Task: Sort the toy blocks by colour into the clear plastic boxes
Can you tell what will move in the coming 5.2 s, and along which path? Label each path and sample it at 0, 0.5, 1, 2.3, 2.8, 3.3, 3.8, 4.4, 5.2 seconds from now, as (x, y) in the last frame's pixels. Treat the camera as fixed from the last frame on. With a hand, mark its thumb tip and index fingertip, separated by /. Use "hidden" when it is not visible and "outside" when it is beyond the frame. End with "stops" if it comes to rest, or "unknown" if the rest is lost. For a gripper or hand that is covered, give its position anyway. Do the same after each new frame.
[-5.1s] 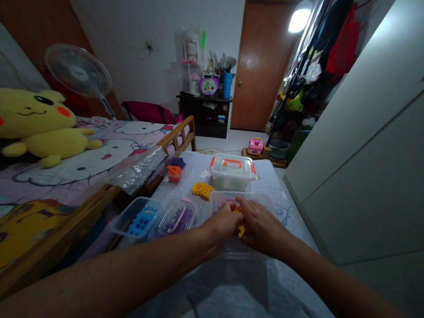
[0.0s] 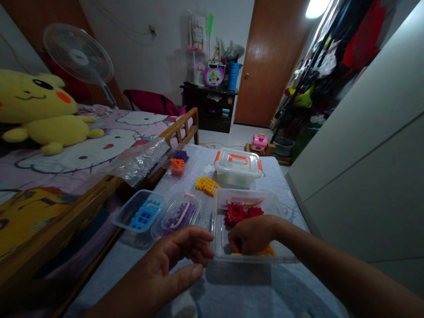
stack of yellow toy blocks: (261, 251) (257, 243) (255, 248) (261, 243) stops
stack of yellow toy blocks with window piece: (207, 185) (207, 185) (207, 185) (216, 185) (218, 185) (221, 186) (210, 175) (221, 206) (241, 218)
left hand: (203, 264)/(210, 240) (205, 253)/(209, 234) (208, 238)/(212, 224) (219, 192)/(213, 177) (226, 200)/(227, 187) (223, 196)/(224, 186) (215, 180)/(216, 172) (229, 201)/(235, 186) (244, 227)/(249, 206)
right hand: (249, 254)/(240, 260) (255, 231)/(250, 238) (253, 237)/(245, 246) (281, 214)/(278, 212) (279, 214)/(276, 212) (279, 214)/(276, 213) (286, 202)/(287, 188) (227, 212)/(209, 188) (242, 237)/(228, 212)

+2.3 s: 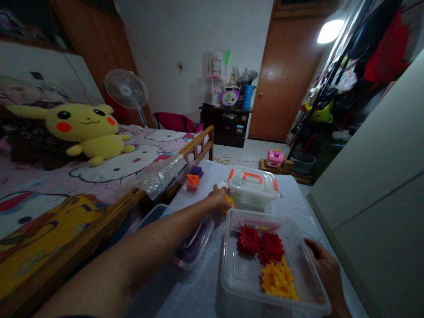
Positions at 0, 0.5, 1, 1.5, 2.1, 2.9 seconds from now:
stack of yellow toy blocks with window piece: (229, 203) (231, 204) (234, 205) (224, 194) (234, 230) (255, 246)
left hand: (232, 212)/(226, 194) (239, 221)/(240, 206) (236, 216)/(237, 205) (229, 200)/(230, 191) (243, 226)/(248, 209) (258, 258)/(263, 233)
right hand: (303, 245)/(299, 242) (300, 245)/(296, 242) (300, 245)/(296, 243) (306, 232)/(307, 216) (240, 237)/(222, 209) (257, 269)/(241, 237)

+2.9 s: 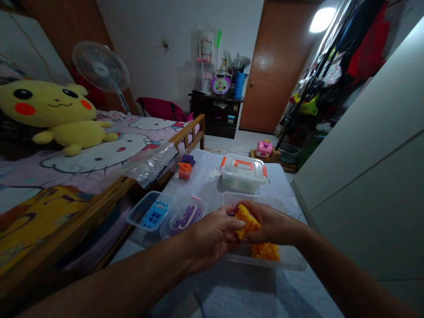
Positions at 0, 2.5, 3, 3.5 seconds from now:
stack of yellow toy blocks with window piece: (246, 222) (238, 245) stops
left hand: (249, 229)/(253, 210) (221, 239)/(224, 218) (233, 251)/(214, 214) (243, 258)/(222, 208)

